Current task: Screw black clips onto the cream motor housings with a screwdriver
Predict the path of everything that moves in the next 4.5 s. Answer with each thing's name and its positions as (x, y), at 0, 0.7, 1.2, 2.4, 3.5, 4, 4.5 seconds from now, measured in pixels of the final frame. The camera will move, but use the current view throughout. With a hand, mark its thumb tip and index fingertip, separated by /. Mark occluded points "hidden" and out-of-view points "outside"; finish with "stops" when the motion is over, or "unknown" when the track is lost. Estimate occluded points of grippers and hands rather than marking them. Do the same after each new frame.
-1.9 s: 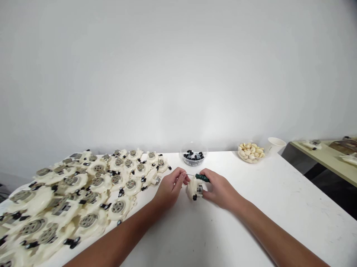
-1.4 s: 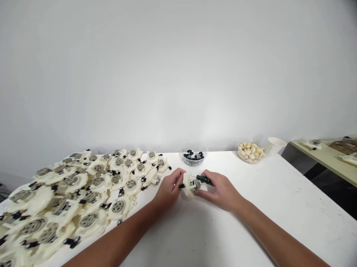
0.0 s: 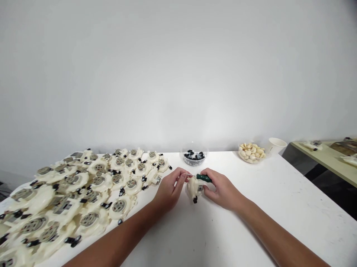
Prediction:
cream motor housing with black clip: (195, 188) (188, 185) (193, 175) (197, 185) (196, 192) stops
left hand: (186, 175)/(191, 177) (186, 176)/(186, 181) (188, 179)/(187, 189) (186, 172)/(186, 179) (189, 178)/(190, 186) (187, 176)/(194, 174) (185, 172)/(187, 181)
right hand: (207, 188)/(200, 180) (197, 189)/(202, 186) (204, 173)/(208, 190) (198, 193)/(198, 187) (207, 171)/(213, 189) (208, 185)/(208, 187) (206, 193)/(201, 186)

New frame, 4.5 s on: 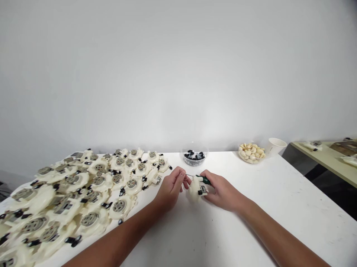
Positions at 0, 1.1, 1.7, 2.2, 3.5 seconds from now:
green-handled screwdriver: (203, 179) (209, 180) (207, 180) (203, 178) (213, 179)
cream motor housing with black clip: (196, 189) (195, 179) (195, 182) (194, 185) (197, 182)
left hand: (185, 172)/(187, 181) (187, 177)/(185, 187) (188, 178)/(188, 186) (198, 196)/(195, 174) (185, 169)/(199, 176)
right hand: (206, 193)/(201, 186) (201, 181)/(210, 189) (204, 178)/(210, 188) (203, 179)/(204, 182) (200, 180)/(200, 185)

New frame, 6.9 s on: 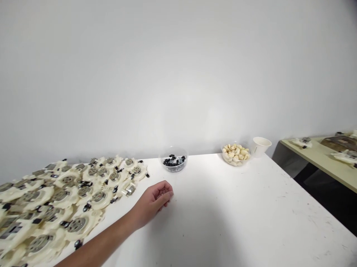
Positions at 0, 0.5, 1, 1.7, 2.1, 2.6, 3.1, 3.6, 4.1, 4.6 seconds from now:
green-handled screwdriver: hidden hidden hidden (174, 151) (176, 157) (176, 153) (176, 148) (184, 152) stops
left hand: (172, 192)/(170, 198) (173, 195)/(171, 200) (166, 197)/(170, 192) (170, 204)/(172, 200) (170, 204)/(173, 201) (171, 204)/(174, 202) (171, 204)/(173, 202) (170, 199)/(172, 197) stops

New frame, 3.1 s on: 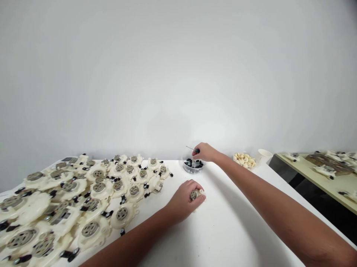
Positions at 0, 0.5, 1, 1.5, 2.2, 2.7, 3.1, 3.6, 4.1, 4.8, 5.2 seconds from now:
green-handled screwdriver: (196, 151) (207, 154) (211, 154) (209, 155) (211, 154) (203, 154) (192, 159) (193, 160) (195, 158) (197, 153) (212, 184)
cream motor housing: (196, 195) (194, 192) (194, 192) (194, 193) (194, 193) (195, 193) (194, 193) (194, 193) (194, 193) (193, 192) (191, 188)
left hand: (202, 196)/(203, 195) (200, 192)/(201, 191) (201, 193)/(202, 192) (201, 193)/(202, 191) (201, 193)/(202, 192) (201, 194)/(202, 193) (201, 195)/(202, 193) (201, 194)/(202, 193) (200, 194)/(201, 193) (200, 194)/(201, 192) (198, 187)/(198, 182)
right hand: (191, 156)/(193, 156) (198, 158)/(198, 157) (200, 156)/(200, 155) (199, 158)/(202, 158) (202, 155)/(201, 156) (198, 157)/(197, 158) (191, 163)/(192, 159) (193, 165)/(193, 161) (192, 165)/(193, 161) (193, 156)/(194, 156) (203, 184)/(203, 188)

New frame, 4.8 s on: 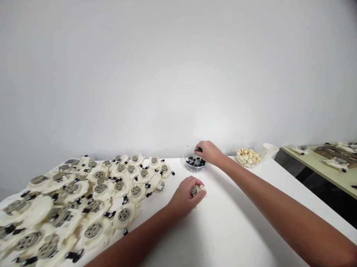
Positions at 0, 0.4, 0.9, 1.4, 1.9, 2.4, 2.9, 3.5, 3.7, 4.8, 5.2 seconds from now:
green-handled screwdriver: (199, 150) (214, 182) (216, 182) (219, 178) (219, 179) (219, 185) (219, 183) (217, 182) (218, 182) stops
cream motor housing: (196, 191) (193, 186) (194, 188) (206, 186) (193, 174) stops
small black clip: hidden (204, 187) (203, 185) (210, 194) (204, 188) (207, 192) stops
left hand: (203, 192)/(204, 189) (200, 185)/(200, 180) (203, 187)/(205, 184) (208, 198)/(217, 191) (203, 189)/(203, 183) (208, 194)/(206, 191) (206, 191)/(205, 190) (207, 194)/(203, 193) (206, 193)/(200, 192) stops
right hand: (194, 153)/(196, 153) (206, 182)/(205, 186) (207, 182)/(206, 188) (210, 181)/(206, 181) (209, 184)/(209, 183) (207, 191)/(208, 193) (209, 188)/(206, 187) (208, 186)/(204, 187) (208, 187)/(207, 189) (209, 185)/(210, 185) (209, 188)/(209, 188)

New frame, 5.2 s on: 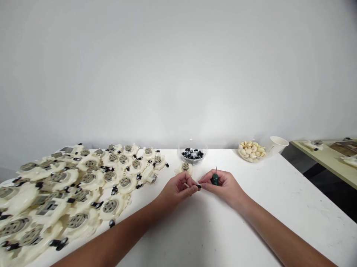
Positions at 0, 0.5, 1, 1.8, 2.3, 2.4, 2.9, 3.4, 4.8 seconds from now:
green-handled screwdriver: (215, 179) (216, 180) (216, 181) (215, 185) stops
left hand: (198, 188)/(190, 188) (197, 188)/(190, 187) (197, 185)/(190, 185) (198, 189)/(195, 187) (199, 192)/(196, 191) (199, 193)/(196, 191) (199, 191)/(197, 190) (196, 181)/(197, 185) (197, 186)/(198, 184)
right hand: (202, 185)/(203, 183) (201, 186)/(201, 185) (203, 186)/(202, 184) (203, 190)/(202, 190) (203, 194)/(204, 194) (202, 194)/(204, 194) (204, 188)/(201, 189) (202, 186)/(199, 186) (203, 186)/(199, 184)

